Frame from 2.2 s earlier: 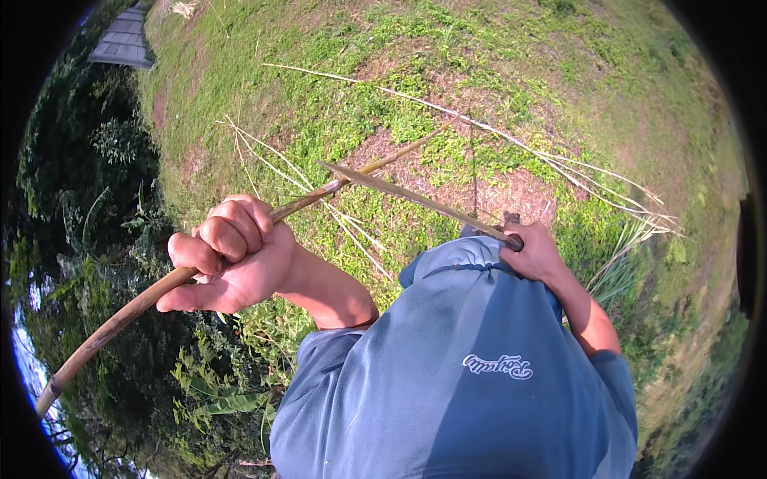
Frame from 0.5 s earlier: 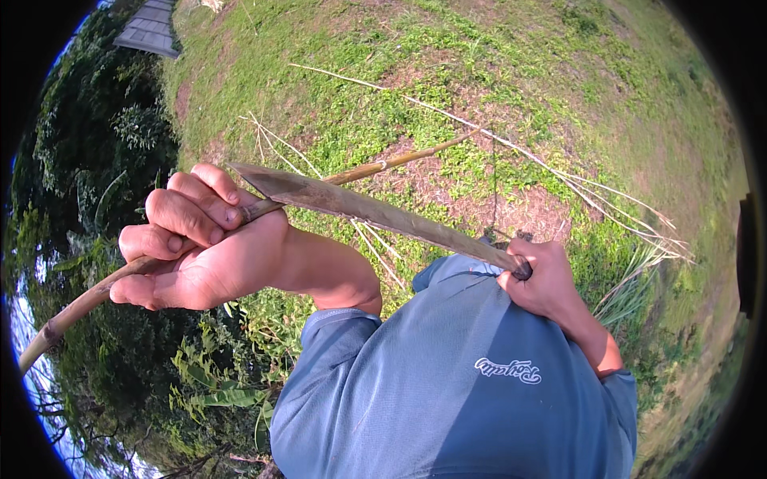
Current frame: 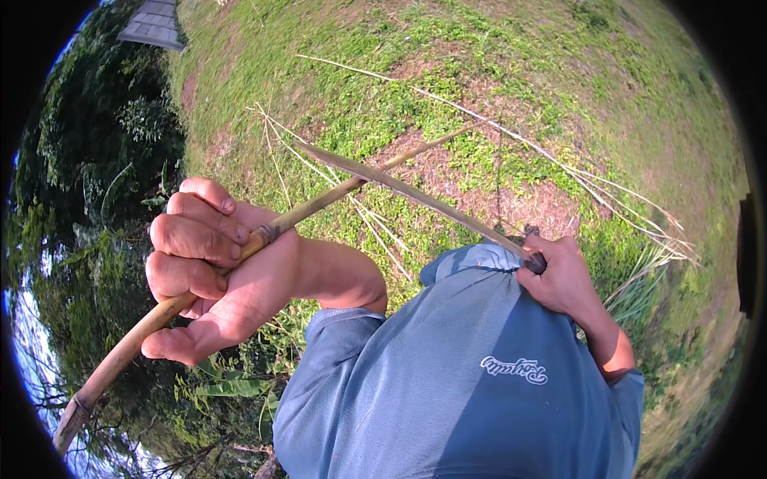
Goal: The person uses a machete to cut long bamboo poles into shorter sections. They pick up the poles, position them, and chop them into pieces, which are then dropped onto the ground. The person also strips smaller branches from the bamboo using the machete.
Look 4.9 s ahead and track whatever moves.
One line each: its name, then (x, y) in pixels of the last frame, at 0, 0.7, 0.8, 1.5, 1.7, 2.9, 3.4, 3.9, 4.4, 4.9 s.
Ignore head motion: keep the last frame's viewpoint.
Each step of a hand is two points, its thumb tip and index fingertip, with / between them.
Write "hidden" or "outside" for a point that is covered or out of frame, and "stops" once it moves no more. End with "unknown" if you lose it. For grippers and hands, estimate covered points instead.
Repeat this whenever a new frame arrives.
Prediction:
machete with wooden handle: (425, 200) (470, 171) (489, 177) (523, 154) (509, 140) (519, 153) (576, 181) (597, 198) (578, 220) (561, 227)
yellow bamboo pole: (270, 231) (222, 188) (213, 177) (236, 122) (223, 142) (234, 101) (277, 29) (295, 38) (397, 56) (353, 85)
left hand: (160, 369)/(218, 281) (87, 236)/(139, 219) (69, 247)/(94, 236) (82, 249)/(105, 237) (113, 228)/(132, 196) (121, 153)/(126, 140) (126, 41)/(156, 34) unknown
right hand: (525, 268)/(533, 260) (526, 246)/(533, 240) (532, 249)/(539, 243) (557, 244)/(562, 245) (550, 238)/(556, 239) (540, 216)/(544, 222) (573, 253)/(576, 257) (584, 257)/(583, 261) (571, 278)/(575, 278) (578, 256)/(584, 260)

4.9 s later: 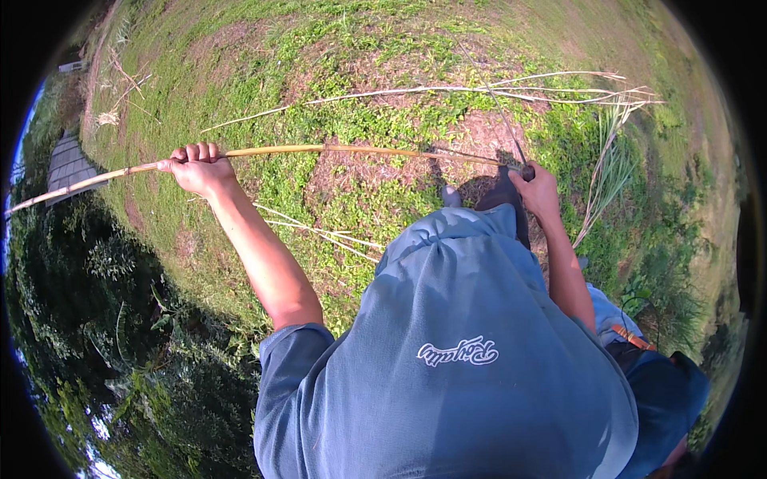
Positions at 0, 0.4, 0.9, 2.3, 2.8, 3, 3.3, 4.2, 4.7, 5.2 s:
machete with wooden handle: (479, 158) (522, 122) (587, 147) (278, 186) (294, 155) (385, 98) (527, 127) (529, 131) (523, 127) (550, 162)
yellow bamboo pole: (234, 153) (249, 183) (274, 188) (262, 177) (286, 213) (302, 209) stops
left hand: (156, 170)/(184, 157) (168, 206)/(180, 202) (221, 219)/(227, 209) (395, 207)/(387, 198) (353, 232)/(344, 228) (342, 254)/(340, 251) (394, 272)/(398, 271) (400, 264)/(405, 265) (457, 310)/(461, 309) (368, 257)/(370, 257)
right hand: (512, 175)/(523, 174) (536, 173)/(539, 176) (597, 190)/(606, 202) (302, 209)/(309, 209) (306, 202)/(308, 194) (394, 129)/(398, 131) (535, 146)/(539, 153) (544, 147)/(553, 153) (538, 138)/(544, 140) (549, 180)/(552, 191)

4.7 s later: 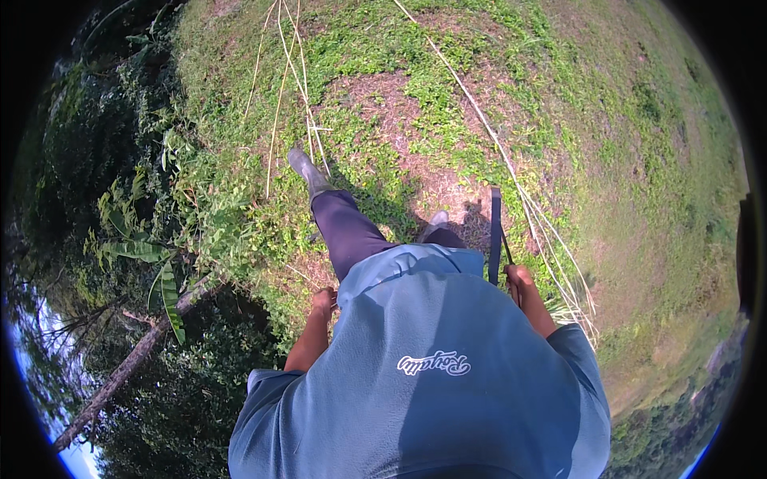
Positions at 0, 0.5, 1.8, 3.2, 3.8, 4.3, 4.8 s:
machete with wooden handle: (507, 251) (491, 285) (497, 146) (676, 247) (687, 196) (648, 228) (694, 146)
pale bamboo pole: (477, 110) (477, 110) (489, 95) (605, 118) (587, 52) (542, 14) (518, 23)
left hand: (329, 286)/(331, 287) (320, 184)/(320, 185) (374, 220)/(369, 228) (574, 104)/(566, 99) (547, 24)/(558, 30) outside outside
right hand: (504, 269)/(505, 274) (476, 292)/(469, 298) (494, 167)/(496, 170) (653, 260)/(653, 276) (665, 231)/(667, 234) (617, 216)/(613, 219) (678, 175)/(680, 186)

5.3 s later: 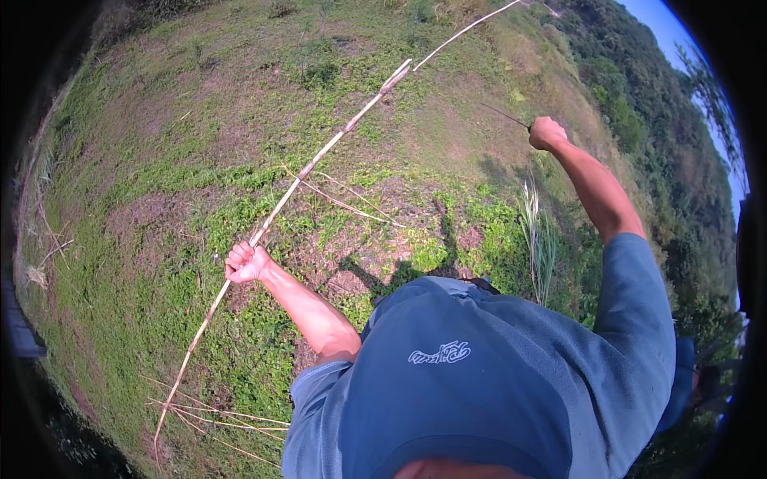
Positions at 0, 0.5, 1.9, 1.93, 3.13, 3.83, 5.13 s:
machete with wooden handle: (509, 117) (490, 119) (566, 123) (566, 124) (562, 139) (551, 150) (571, 157)
pale bamboo pole: (258, 237) (282, 248) (479, 181) (481, 180) (483, 193) (473, 203) (513, 211)
left hand: (222, 269)/(236, 274) (261, 251)/(274, 255) (496, 164)/(486, 167) (496, 164)/(486, 168) (494, 173)/(479, 190) (497, 176)/(478, 192) (539, 153)/(538, 160)
right hand: (535, 139)/(535, 137) (467, 147)/(467, 155) (529, 133)/(534, 138) (529, 134)/(535, 138) (546, 147)/(542, 148) (535, 153)/(531, 150) (549, 160)/(549, 165)

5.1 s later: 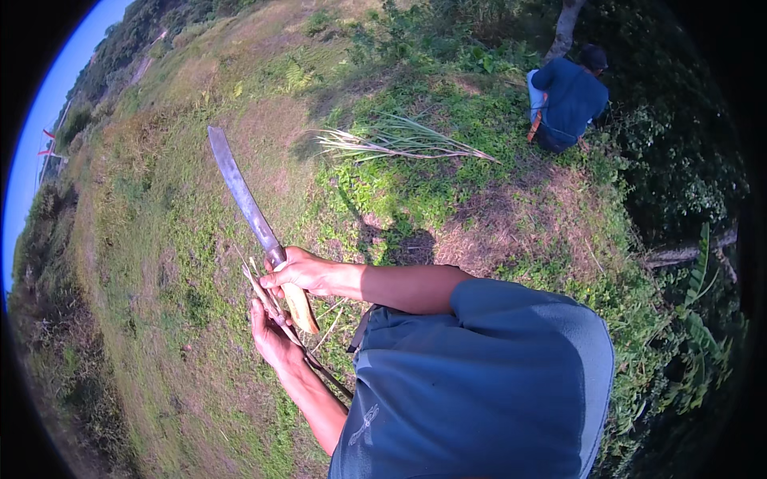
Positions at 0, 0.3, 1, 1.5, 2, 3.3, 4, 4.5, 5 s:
machete with wooden handle: (258, 225) (250, 235) (227, 227) (221, 218) (218, 211) (210, 212) (212, 222) (238, 229) (226, 201)
pale bamboo pole: (330, 377) (330, 373) (287, 313) (279, 300) (276, 297) (319, 363) (305, 358) (305, 370) (290, 355)
left hand: (256, 301)/(266, 301) (264, 307)/(274, 303) (266, 290)/(285, 291) (263, 286)/(285, 293) (257, 281)/(281, 289) (338, 368)/(344, 369) (303, 340)/(299, 337) (296, 362)/(317, 367) (276, 331)/(288, 333)
right hand: (263, 283)/(271, 277) (266, 289)/(270, 282) (252, 285)/(263, 274) (256, 278)/(260, 267) (249, 277)/(255, 262) (220, 256)/(225, 248) (228, 277)/(231, 261) (248, 263)/(251, 264) (230, 250)/(237, 239)

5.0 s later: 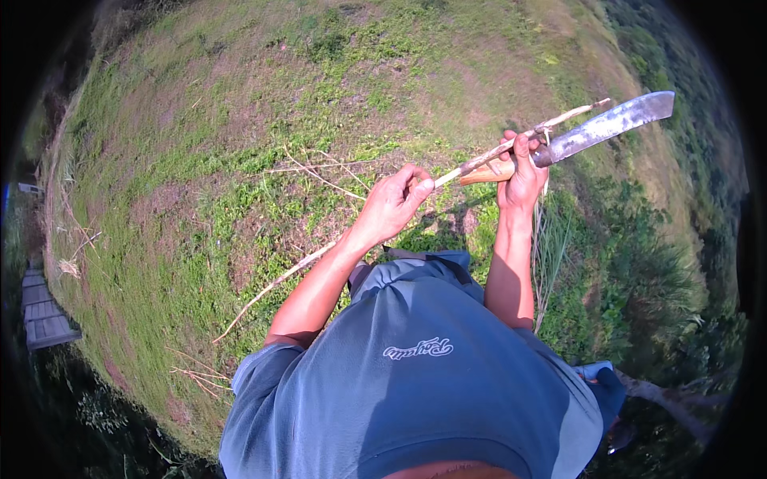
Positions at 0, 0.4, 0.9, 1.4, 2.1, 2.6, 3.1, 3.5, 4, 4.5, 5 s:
machete with wooden handle: (573, 140) (579, 143) (583, 105) (581, 135) (546, 157) (463, 190) (515, 161) (533, 163) (522, 175) (464, 205) (482, 200)
pale bamboo pole: (401, 201) (424, 219) (346, 254) (385, 219) (429, 204) (430, 210) (436, 215) (439, 217) (441, 213) (446, 225) (446, 239)
left hand: (434, 185)/(422, 193) (477, 162)/(480, 185) (341, 265)/(332, 269) (361, 243)/(350, 243) (404, 223)/(398, 223) (414, 228)/(412, 220) (416, 233)/(409, 229) (417, 236)/(409, 230) (411, 235)/(410, 227) (432, 241)/(430, 232) (432, 251)/(432, 244)
right hand: (523, 136)/(528, 141) (537, 144)/(531, 135) (556, 96)/(538, 90) (535, 161)/(533, 165) (528, 208)/(529, 216) (493, 236)/(498, 243) (516, 219)/(518, 228) (519, 222)/(522, 232) (515, 230)/(518, 239) (484, 255)/(488, 261) (493, 251)/(496, 259)

